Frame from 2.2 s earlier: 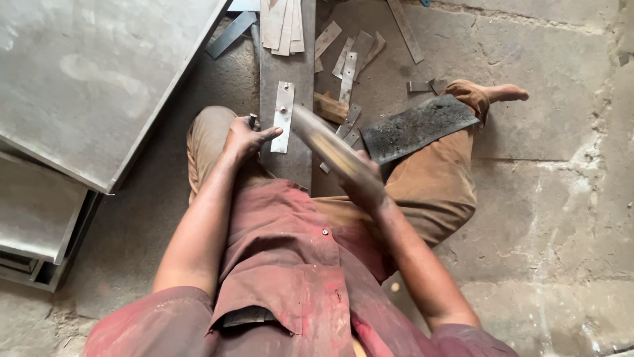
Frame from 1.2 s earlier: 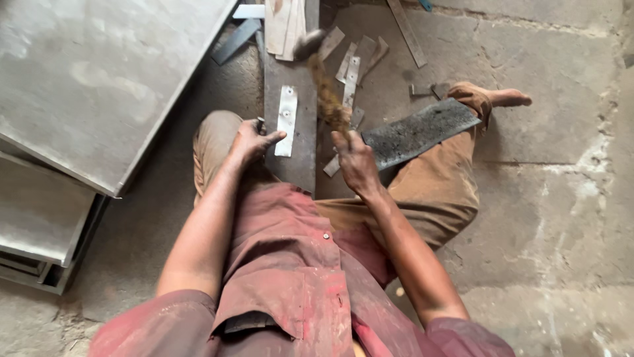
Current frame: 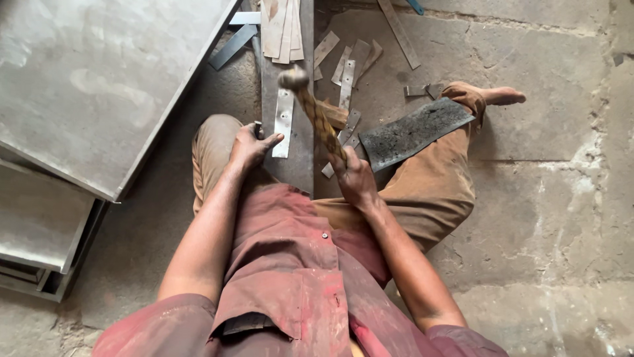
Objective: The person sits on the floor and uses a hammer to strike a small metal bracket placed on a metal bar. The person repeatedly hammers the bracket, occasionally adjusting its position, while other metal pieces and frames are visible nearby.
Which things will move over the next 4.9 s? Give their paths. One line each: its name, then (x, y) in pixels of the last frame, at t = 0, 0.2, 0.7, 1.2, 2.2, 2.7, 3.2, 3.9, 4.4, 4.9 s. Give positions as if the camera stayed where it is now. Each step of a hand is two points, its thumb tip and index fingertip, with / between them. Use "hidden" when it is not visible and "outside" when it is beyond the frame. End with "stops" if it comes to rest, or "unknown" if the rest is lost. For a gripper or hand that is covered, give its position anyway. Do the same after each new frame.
ball-peen hammer with yellow patterned handle: (315, 114) (317, 121) (348, 110) (321, 115) (323, 121) (320, 131) (348, 202) (340, 209) stops
flat metal bracket with punched holes: (283, 122) (284, 122) (274, 106) (286, 121) (287, 120) (285, 122) (300, 87) (360, 148) hidden hidden
small steel punch: (257, 129) (258, 128) (274, 126) (251, 124) (256, 123) (255, 126) (281, 104) (257, 89) (260, 59) (253, 55)
black pitted rubber pad: (416, 133) (416, 133) (416, 133) (416, 133) (416, 133) (416, 133) (416, 133) (418, 142) (405, 136) (311, 114)
left hand: (281, 135)/(261, 139) (281, 136)/(261, 140) (277, 131)/(271, 126) (279, 133)/(253, 128) (280, 132)/(267, 129) (278, 134)/(266, 132) (299, 112)/(288, 115) (267, 78)/(259, 88) (273, 66)/(256, 57) (271, 62)/(261, 59)
right hand: (333, 150)/(339, 148) (338, 159)/(348, 157) (355, 154)/(357, 171) (333, 150)/(341, 149) (344, 158)/(356, 163) (339, 160)/(352, 160) (338, 241)/(335, 208) (390, 157)/(398, 159) (397, 141)/(397, 135) (317, 130)/(321, 133)

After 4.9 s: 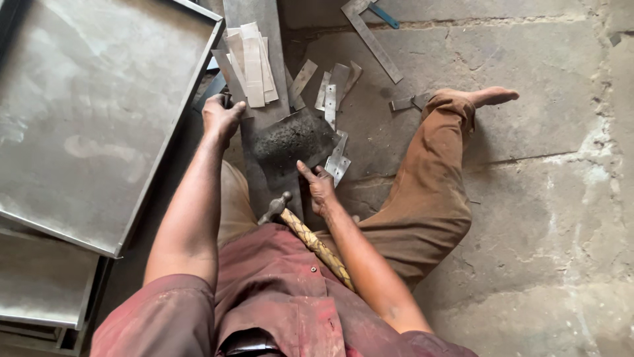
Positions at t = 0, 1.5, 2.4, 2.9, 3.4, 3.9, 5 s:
ball-peen hammer with yellow patterned handle: (309, 238) (309, 238) (329, 165) (289, 181) (284, 188) (307, 170) (315, 166)
flat metal bracket strip: (231, 79) (243, 154) (241, 153) (233, 154) (231, 154) (229, 159) (236, 154)
small steel punch: (227, 100) (256, 145) (264, 148) (263, 150) (263, 152) (261, 157) (255, 150)
black pitted rubber pad: (294, 145) (290, 126) stops
left hand: (245, 103)/(236, 102) (265, 141)/(267, 145) (277, 151)/(273, 150) (274, 160)/(271, 154) (268, 153)/(266, 154) (270, 157)/(267, 154) (266, 151)/(264, 152)
right hand: (300, 161)/(306, 162) (283, 164)/(282, 149) (340, 226)/(349, 193) (321, 212)/(332, 201) (325, 205)/(331, 200) (325, 212)/(335, 209) (339, 205)/(350, 204)

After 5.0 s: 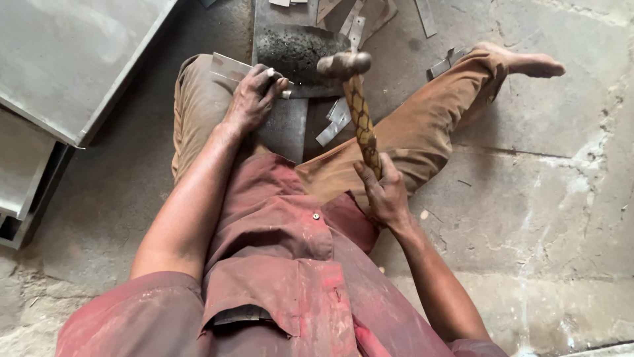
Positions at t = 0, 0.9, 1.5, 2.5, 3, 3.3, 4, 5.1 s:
ball-peen hammer with yellow patterned handle: (360, 114) (613, 165) (335, 113) (330, 123) (330, 122) (332, 120) (343, 126) (336, 117)
flat metal bracket strip: (246, 74) (243, 77) (248, 76) (241, 66) (260, 87) (260, 97) (261, 93) (251, 93)
small steel punch: (269, 76) (284, 92) (253, 60) (259, 63) (256, 59) (249, 58) (243, 61) (268, 52)
left hand: (283, 82)/(279, 82) (289, 93)/(285, 88) (262, 59)/(269, 71) (270, 88)/(249, 59) (270, 78)/(241, 53) (269, 83)/(241, 57) (267, 86)/(242, 69) (281, 65)/(281, 60)
right hand: (356, 165)/(366, 167) (369, 167)/(375, 171) (342, 162)/(350, 170) (340, 165)/(353, 162) (340, 164)/(353, 162) (342, 164)/(354, 161) (351, 160)/(364, 154) (343, 163)/(346, 172)

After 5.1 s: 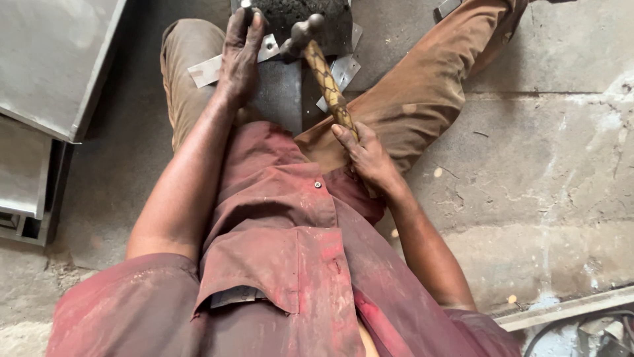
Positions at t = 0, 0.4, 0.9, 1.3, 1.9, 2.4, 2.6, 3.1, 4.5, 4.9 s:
ball-peen hammer with yellow patterned handle: (326, 79) (344, 83) (343, 85) (536, 186) (363, 80) (320, 72) (330, 84) (372, 69) (425, 87) (330, 79)
small steel punch: (246, 12) (265, 32) (270, 41) (267, 43) (261, 36) (239, 28) (245, 24) (259, 34) stops
left hand: (261, 25)/(262, 20) (278, 41)/(271, 37) (278, 49)/(274, 40) (277, 53)/(271, 42) (273, 45)/(269, 42) (255, 28)/(256, 27) (254, 30)/(257, 32) (274, 42)/(267, 43) (271, 42)/(262, 39) (276, 49)/(270, 40)
right hand: (336, 129)/(342, 139) (350, 140)/(355, 145) (341, 143)/(354, 137) (398, 168)/(390, 155) (354, 143)/(363, 143) (338, 123)/(353, 116) (341, 132)/(357, 123) (360, 136)/(371, 138) (395, 126)/(392, 128) (346, 134)/(359, 129)

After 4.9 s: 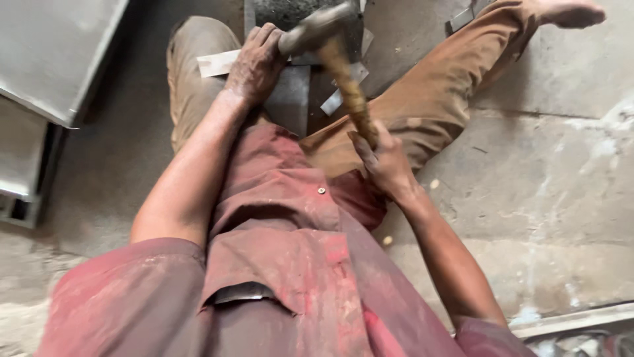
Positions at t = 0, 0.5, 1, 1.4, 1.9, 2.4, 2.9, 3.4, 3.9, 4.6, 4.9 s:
ball-peen hammer with yellow patterned handle: (343, 79) (474, 86) (571, 213) (353, 85) (336, 88) (340, 88) (350, 90) (359, 85) (332, 84) (344, 124) (343, 141)
flat metal bracket strip: (238, 61) (242, 62) (237, 64) (246, 58) (256, 59) (281, 48) (285, 45) stops
small steel punch: (269, 29) (269, 31) (282, 46) (248, 11) (241, 38) (253, 32) (256, 21) (257, 23) (259, 18) (268, 30) (265, 28)
left hand: (289, 46)/(284, 37) (283, 41)/(274, 38) (290, 53)/(284, 42) (260, 13)/(268, 21) (255, 65)/(235, 47) (272, 60)/(255, 45) (274, 43)/(262, 25) (282, 47)/(258, 21) (276, 20)/(276, 27) (288, 31)/(282, 34) (286, 27)/(282, 35)
right hand: (355, 135)/(368, 131) (414, 130)/(417, 125) (454, 189)/(457, 164) (359, 144)/(373, 144) (347, 143)/(366, 138) (349, 139)/(367, 135) (354, 142)/(369, 142) (366, 140)/(378, 117) (343, 136)/(358, 103) (355, 167)/(352, 151) (355, 180)/(350, 166)

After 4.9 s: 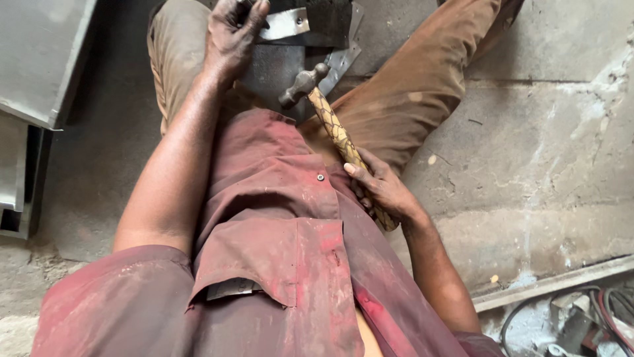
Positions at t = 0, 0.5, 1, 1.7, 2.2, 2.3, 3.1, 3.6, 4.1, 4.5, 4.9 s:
ball-peen hammer with yellow patterned handle: (334, 127) (334, 128) (340, 123) (351, 67) (513, 187) (321, 74) (336, 54) (333, 65) (514, 47) (333, 57) (319, 137)
flat metal bracket strip: (269, 27) (269, 30) (266, 30) (262, 33) (255, 36) (253, 38) (250, 36) (255, 43) (251, 29) (256, 39) (267, 35)
small steel punch: (243, 8) (252, 11) (241, 9) (267, 27) (267, 28) (266, 26) (261, 32) (257, 28) (257, 17) (241, 16) (258, 27)
left hand: (265, 5)/(261, 14) (271, 19)/(269, 15) (270, 13)/(266, 23) (278, 30)/(271, 25) (278, 36)/(272, 32) (276, 32)/(269, 29) (272, 33)/(265, 26) (274, 30)/(268, 24) (269, 27)/(260, 20) (255, 8)/(252, 11) (254, 44)/(251, 19)
right hand: (347, 167)/(342, 153) (348, 167)/(342, 152) (348, 169)/(345, 152) (345, 133)/(359, 123) (351, 114)/(362, 97) (338, 126)/(350, 113) (338, 114)/(348, 111) (345, 121)/(357, 110) (440, 112)/(416, 104) (339, 114)/(349, 109) (333, 165)/(345, 169)

